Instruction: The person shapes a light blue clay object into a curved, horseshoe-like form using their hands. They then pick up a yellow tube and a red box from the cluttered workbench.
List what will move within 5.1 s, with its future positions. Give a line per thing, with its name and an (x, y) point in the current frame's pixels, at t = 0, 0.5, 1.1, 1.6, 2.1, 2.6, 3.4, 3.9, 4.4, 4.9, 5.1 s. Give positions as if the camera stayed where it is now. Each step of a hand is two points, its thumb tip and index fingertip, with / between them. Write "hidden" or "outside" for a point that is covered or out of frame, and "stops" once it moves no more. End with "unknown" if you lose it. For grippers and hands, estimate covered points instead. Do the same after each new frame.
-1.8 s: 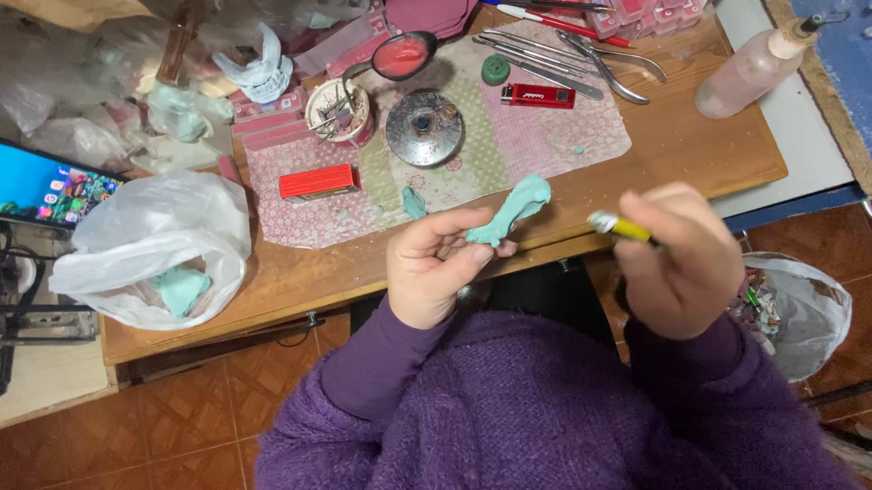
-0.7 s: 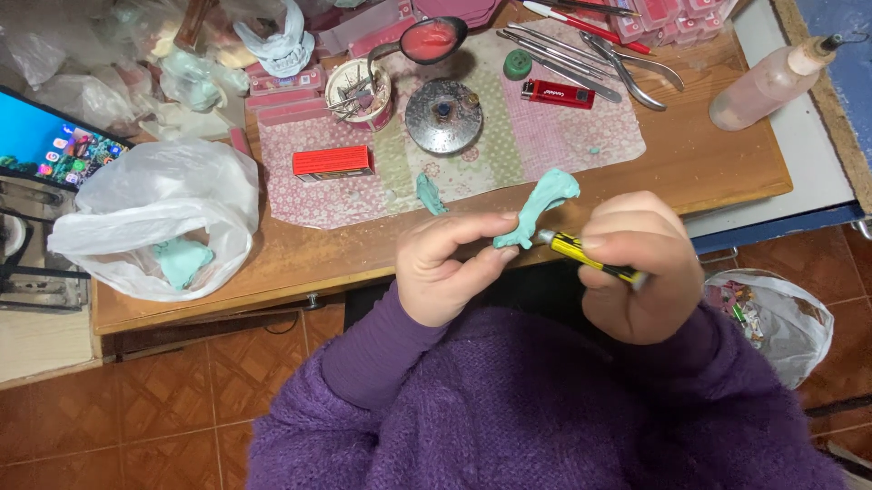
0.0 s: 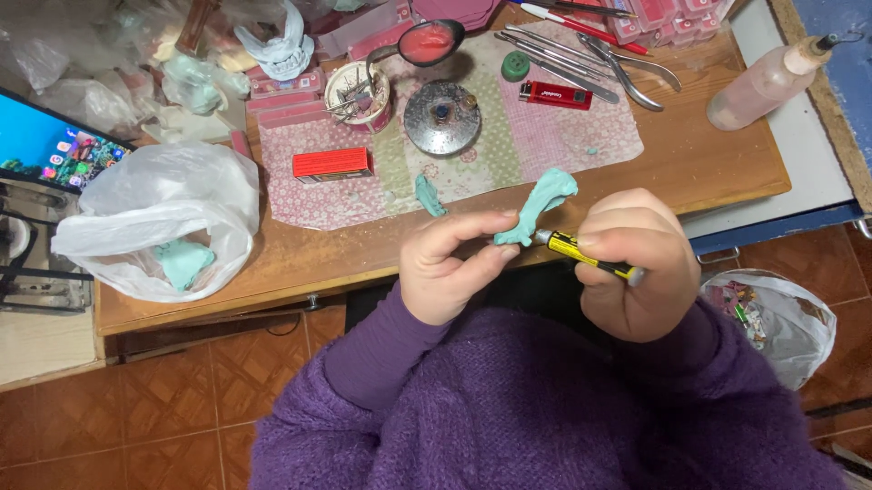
larger light blue dental cast half: (537, 206) (529, 204) (501, 209) (489, 196) (473, 186) (474, 175) (461, 178) (447, 196) stops
yellow and black glue tube: (586, 255) (658, 252) (727, 148) stops
tiny light blue fragment: (593, 150) (593, 150) (593, 150) (593, 150) (593, 150) (588, 169) (498, 186) hidden hidden hidden hidden
left hand: (516, 253)/(510, 220) (502, 254)/(500, 216) (472, 245)/(471, 207) (460, 227)/(463, 188) (448, 213)/(446, 178) (451, 214)/(449, 176) (442, 227)/(433, 187) (446, 223)/(440, 184) stops
right hand: (573, 267)/(578, 234) (662, 279)/(684, 239) (720, 161)/(741, 143) (716, 156)/(746, 145) (612, 151)/(615, 143) (586, 179)/(602, 173) (496, 201)/(494, 174) (462, 204)/(460, 182) (464, 204)/(462, 181) (475, 193)/(463, 180) (475, 192)/(463, 179)

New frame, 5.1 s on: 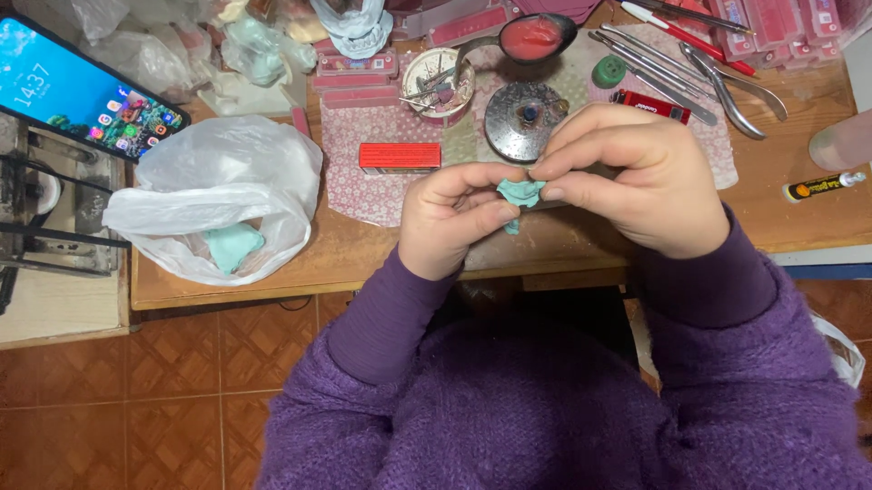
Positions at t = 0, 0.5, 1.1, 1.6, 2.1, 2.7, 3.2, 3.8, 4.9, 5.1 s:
larger light blue dental cast half: (519, 192) (518, 189) (517, 192) (516, 192) (516, 190) (515, 191) (512, 189) (512, 190) (541, 180) (550, 189)
left hand: (509, 215)/(511, 177) (507, 212)/(509, 174) (507, 213)/(508, 177) (506, 214)/(506, 178) (504, 213)/(507, 177) (503, 213)/(503, 177) (502, 212)/(501, 177) (502, 211)/(503, 174) (507, 225)/(508, 187) (515, 229)/(518, 196)
right hand: (552, 194)/(543, 177) (551, 189)/(539, 173) (549, 192)/(537, 177) (544, 192)/(532, 176) (544, 191)/(536, 175) (542, 192)/(534, 173) (539, 190)/(532, 173) (539, 190)/(531, 174) (566, 194)/(564, 131) (570, 206)/(582, 150)

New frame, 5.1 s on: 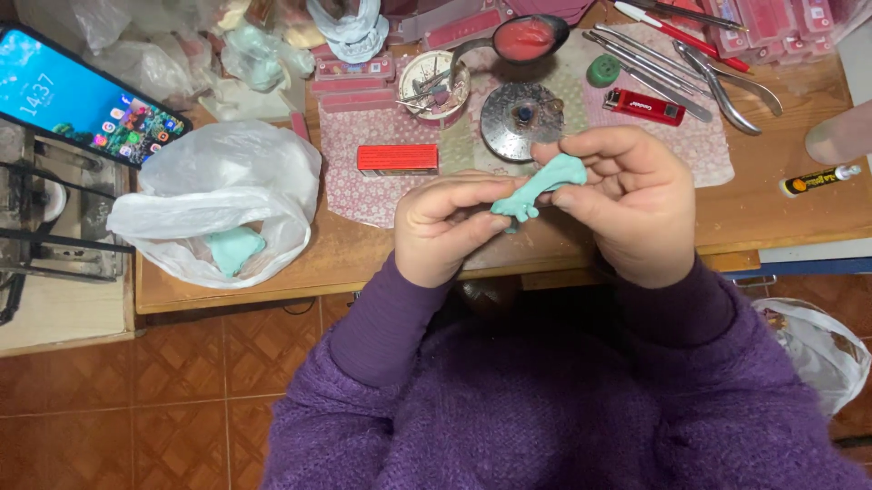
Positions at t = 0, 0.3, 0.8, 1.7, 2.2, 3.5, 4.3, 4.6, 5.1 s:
larger light blue dental cast half: (541, 185) (549, 191) (617, 197) (617, 177) (614, 173) (630, 149) (625, 149) stops
smaller light blue dental cast half: (510, 229) (510, 229) (510, 229) (506, 210) (513, 206) (556, 140) (562, 144) stops
left hand: (508, 226)/(509, 194) (514, 227)/(518, 196) (492, 205)/(476, 209) (493, 204)/(499, 181) (500, 206)/(504, 182) (557, 149)/(565, 67) (562, 161)/(570, 79) (561, 169)/(571, 84) (564, 170)/(572, 82)
right hand: (562, 201)/(572, 145) (561, 210)/(585, 157) (620, 204)/(660, 154) (629, 180)/(649, 139) (626, 174)/(646, 138) (641, 160)/(677, 108) (628, 156)/(669, 105) (625, 161)/(672, 108) (621, 164)/(664, 110)

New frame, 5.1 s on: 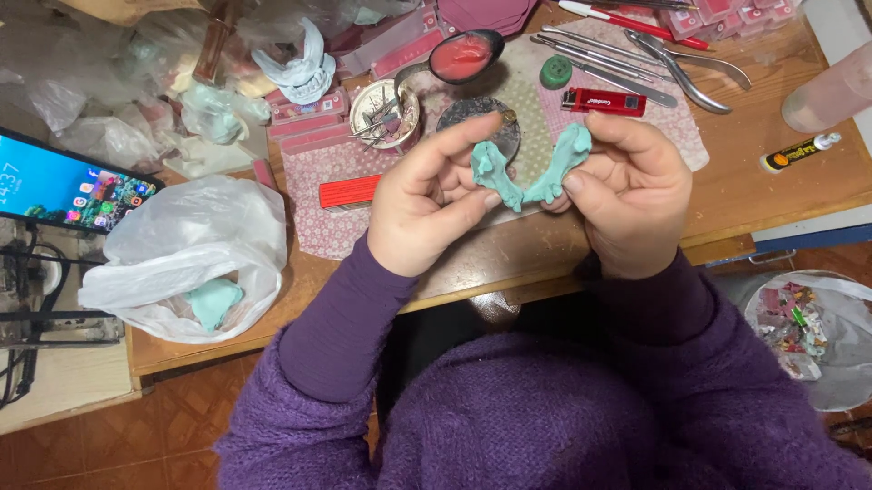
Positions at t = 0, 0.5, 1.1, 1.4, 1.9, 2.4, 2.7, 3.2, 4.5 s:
left hand: (499, 199)/(489, 117) (485, 200)/(479, 115) (485, 202)/(483, 118) (488, 204)/(484, 117) (491, 208)/(487, 131) (494, 211)/(484, 143) (493, 211)/(483, 143) (495, 211)/(486, 139) (502, 216)/(491, 138)
right hand: (563, 181)/(594, 124) (553, 204)/(576, 105) (563, 214)/(582, 120) (563, 214)/(590, 113) (573, 214)/(588, 121) (575, 214)/(583, 120) (571, 213)/(581, 122) (570, 213)/(586, 120) (579, 214)/(589, 119)

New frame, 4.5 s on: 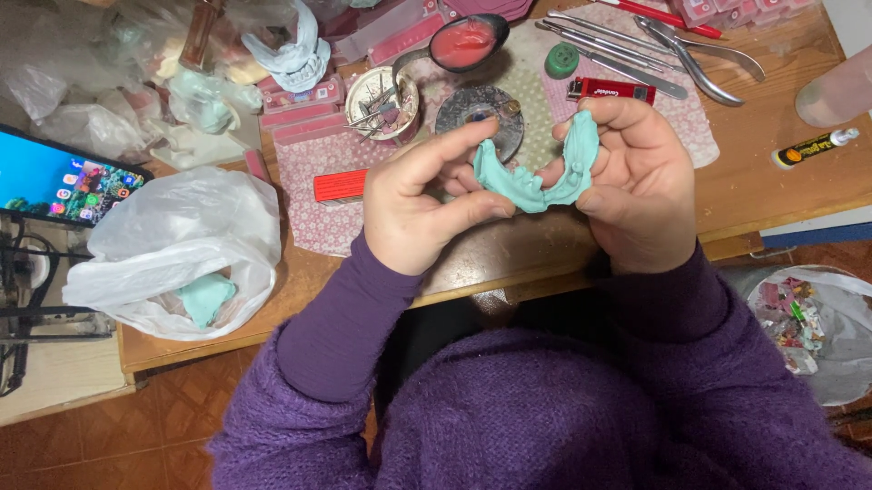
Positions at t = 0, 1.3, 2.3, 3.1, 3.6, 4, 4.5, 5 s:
left hand: (502, 211)/(491, 129) (503, 213)/(489, 131) (502, 216)/(487, 134) (502, 214)/(490, 134) (509, 219)/(492, 133) (510, 218)/(490, 133) (510, 221)/(493, 135) (511, 231)/(490, 142)
right hand: (582, 208)/(594, 108) (580, 209)/(599, 109) (581, 212)/(598, 113) (577, 211)/(594, 113) (579, 214)/(593, 117) (580, 213)/(601, 116) (576, 217)/(603, 116) (575, 222)/(607, 123)

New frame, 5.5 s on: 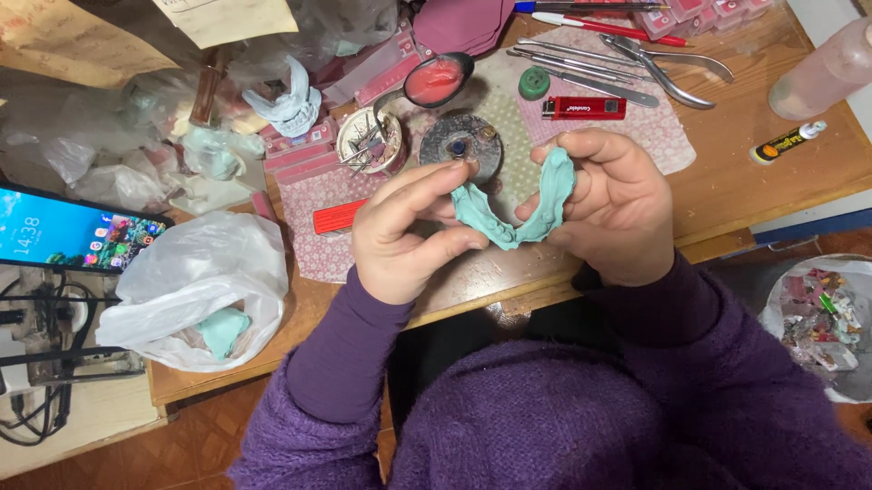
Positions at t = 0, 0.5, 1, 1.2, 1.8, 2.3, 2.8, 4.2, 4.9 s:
larger light blue dental cast half: (552, 196) (549, 199) (547, 202) (546, 202) (547, 202) (546, 202) (548, 198) (539, 178) (536, 180)
smaller light blue dental cast half: (481, 216) (479, 216) (482, 215) (481, 215) (484, 217) (482, 217) (484, 216) (470, 195) (472, 194)
left hand: (486, 244)/(463, 171) (474, 234)/(459, 180) (476, 233)/(464, 181) (477, 233)/(465, 182) (479, 235)/(465, 187) (480, 234)/(465, 185) (481, 232)/(468, 184) (469, 218)/(451, 153) (479, 227)/(452, 145)
right hand: (547, 241)/(571, 145) (548, 246)/(572, 150) (547, 244)/(567, 151) (549, 242)/(565, 153) (549, 242)/(574, 157) (552, 241)/(571, 156) (551, 238)/(571, 154) (543, 220)/(552, 129) (542, 221)/(551, 127)

